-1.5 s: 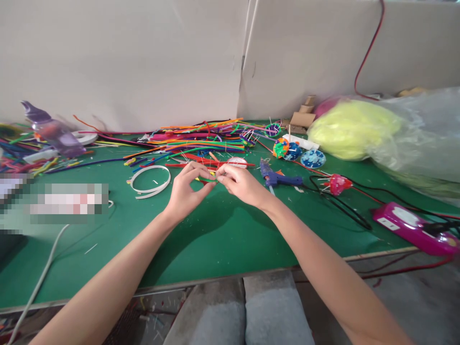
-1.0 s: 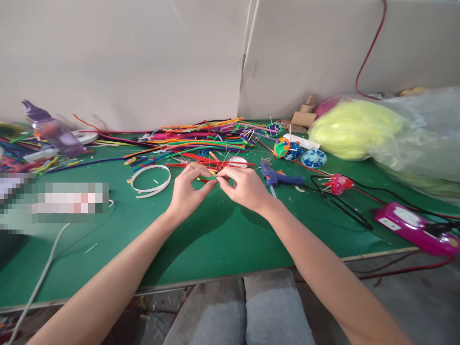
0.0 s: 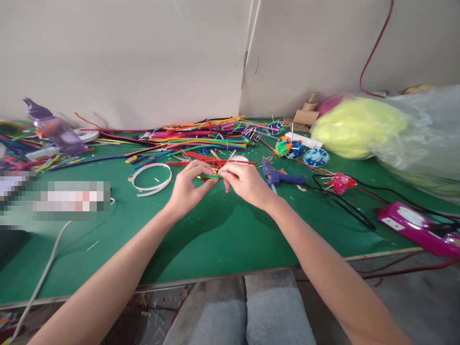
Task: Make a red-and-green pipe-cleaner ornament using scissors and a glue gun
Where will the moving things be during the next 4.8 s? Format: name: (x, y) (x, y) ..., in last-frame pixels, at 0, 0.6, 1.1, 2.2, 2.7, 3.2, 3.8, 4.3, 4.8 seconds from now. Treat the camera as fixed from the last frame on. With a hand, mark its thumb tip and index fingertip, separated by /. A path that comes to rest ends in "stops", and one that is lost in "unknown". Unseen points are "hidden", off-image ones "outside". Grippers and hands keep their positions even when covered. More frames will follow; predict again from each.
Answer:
red-and-green pipe-cleaner ornament: (212, 176) (212, 176) (213, 178) (214, 177) (215, 177) (214, 173) (212, 171) (217, 167) (218, 165)
left hand: (217, 180)/(216, 179) (216, 176)/(214, 176) (216, 180)/(214, 179) (215, 171)/(216, 175) (213, 170)/(214, 174) (208, 166)/(208, 170) (205, 163)/(209, 167) (207, 166)/(212, 164) (222, 184)/(218, 164)
right hand: (222, 172)/(219, 181) (221, 173)/(214, 175) (222, 178)/(218, 180) (222, 162)/(221, 169) (226, 157)/(226, 163) (220, 166)/(224, 175) (221, 166)/(230, 177) (225, 160)/(229, 167) (227, 159)/(234, 168)

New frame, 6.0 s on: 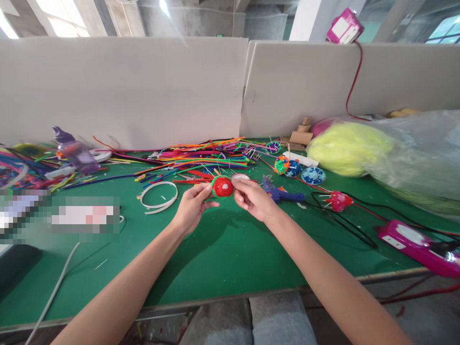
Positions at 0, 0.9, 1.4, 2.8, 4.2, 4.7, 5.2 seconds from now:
right hand: (231, 180)/(233, 187) (227, 183)/(229, 189) (222, 190)/(226, 192) (219, 187)/(220, 189) (216, 197)/(218, 195) (233, 172)/(230, 193) (227, 180)/(229, 195)

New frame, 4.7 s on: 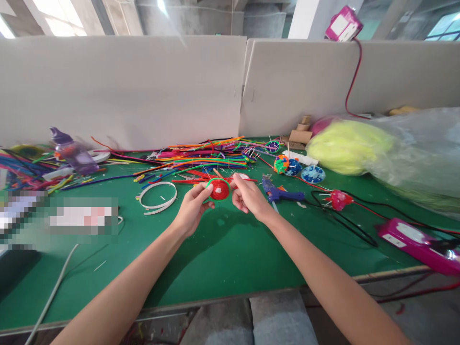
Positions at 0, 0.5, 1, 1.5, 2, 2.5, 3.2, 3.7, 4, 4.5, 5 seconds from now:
left hand: (214, 186)/(216, 190) (215, 185)/(219, 190) (212, 181)/(220, 188) (215, 185)/(220, 190) (215, 185)/(220, 190) (216, 188)/(217, 184) (225, 199)/(221, 184) (222, 198)/(220, 183) (221, 196)/(219, 183) (219, 201)/(220, 184) (218, 199)/(220, 184)
right hand: (232, 172)/(229, 193) (227, 180)/(229, 194) (227, 179)/(230, 193) (227, 178)/(231, 193) (227, 178)/(232, 194) (226, 183)/(229, 190) (221, 196)/(220, 192) (221, 196)/(221, 192) (221, 196)/(222, 193) stops

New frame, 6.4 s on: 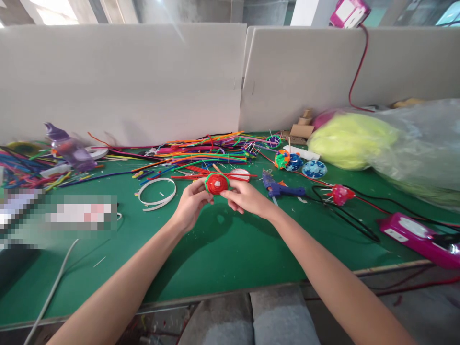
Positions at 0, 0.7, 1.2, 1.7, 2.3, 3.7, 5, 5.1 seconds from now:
left hand: (214, 197)/(217, 183) (216, 189)/(218, 179) (218, 188)/(216, 175) (221, 191)/(218, 176) (220, 191)/(216, 175) (222, 194)/(218, 178) (198, 174)/(215, 175) (198, 175)/(212, 174)
right hand: (220, 193)/(220, 196) (222, 190)/(223, 190) (226, 188)/(226, 189) (226, 187)/(228, 189) (227, 182)/(234, 187) (224, 192)/(222, 188) (231, 188)/(215, 186) (230, 190)/(213, 186)

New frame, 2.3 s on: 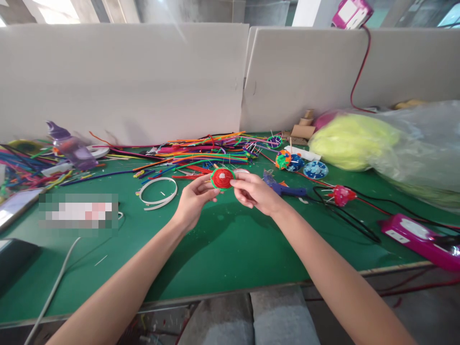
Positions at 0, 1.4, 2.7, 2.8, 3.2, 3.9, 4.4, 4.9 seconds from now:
red-and-green pipe-cleaner ornament: (222, 178) (223, 181) (216, 187) (214, 186) (205, 193) (175, 187) stops
scissors with red and yellow handles: hidden hidden hidden hidden hidden (205, 187) (201, 164) (209, 177)
left hand: (222, 191)/(218, 174) (223, 193)/(220, 177) (200, 173)/(216, 174) (200, 174)/(214, 174) (198, 175)/(214, 177) (164, 177)/(178, 168) (164, 175)/(175, 168) (164, 177)/(175, 171)
right hand: (228, 182)/(235, 187) (226, 192)/(224, 188) (233, 188)/(216, 186) (232, 190)/(215, 186) (225, 198)/(206, 195) (213, 192)/(206, 189) (203, 160)/(193, 159) (224, 168)/(214, 169)

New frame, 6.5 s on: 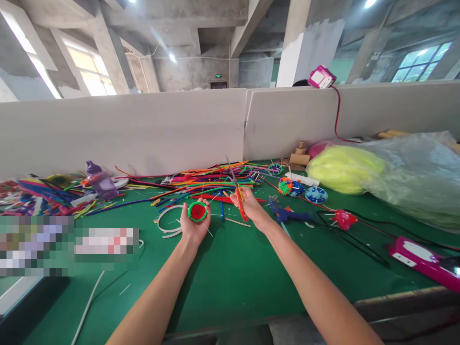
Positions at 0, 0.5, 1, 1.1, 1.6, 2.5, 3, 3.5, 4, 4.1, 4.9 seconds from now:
red-and-green pipe-cleaner ornament: (197, 212) (218, 219) (217, 209) (218, 208) (219, 212) (196, 203) (202, 204) (206, 204) (205, 205) stops
scissors with red and yellow handles: (238, 195) (242, 193) (247, 191) (248, 190) (246, 193) (239, 206) (233, 209) (233, 212) (233, 213) (234, 212) (232, 217)
left hand: (187, 203)/(200, 196) (213, 202)/(229, 207) (211, 202)/(226, 202) (211, 204)/(225, 201) (221, 213)/(224, 208) (197, 197)/(199, 201) (204, 197)/(207, 203) (208, 198)/(212, 205) (206, 197)/(208, 208) unknown
right hand: (229, 196)/(236, 190) (228, 198)/(236, 193) (234, 194)/(239, 196) (235, 193)/(239, 196) (234, 191)/(242, 192) (230, 210)/(240, 206) (225, 215)/(236, 212) (223, 213)/(238, 217) (223, 214)/(238, 219) stops

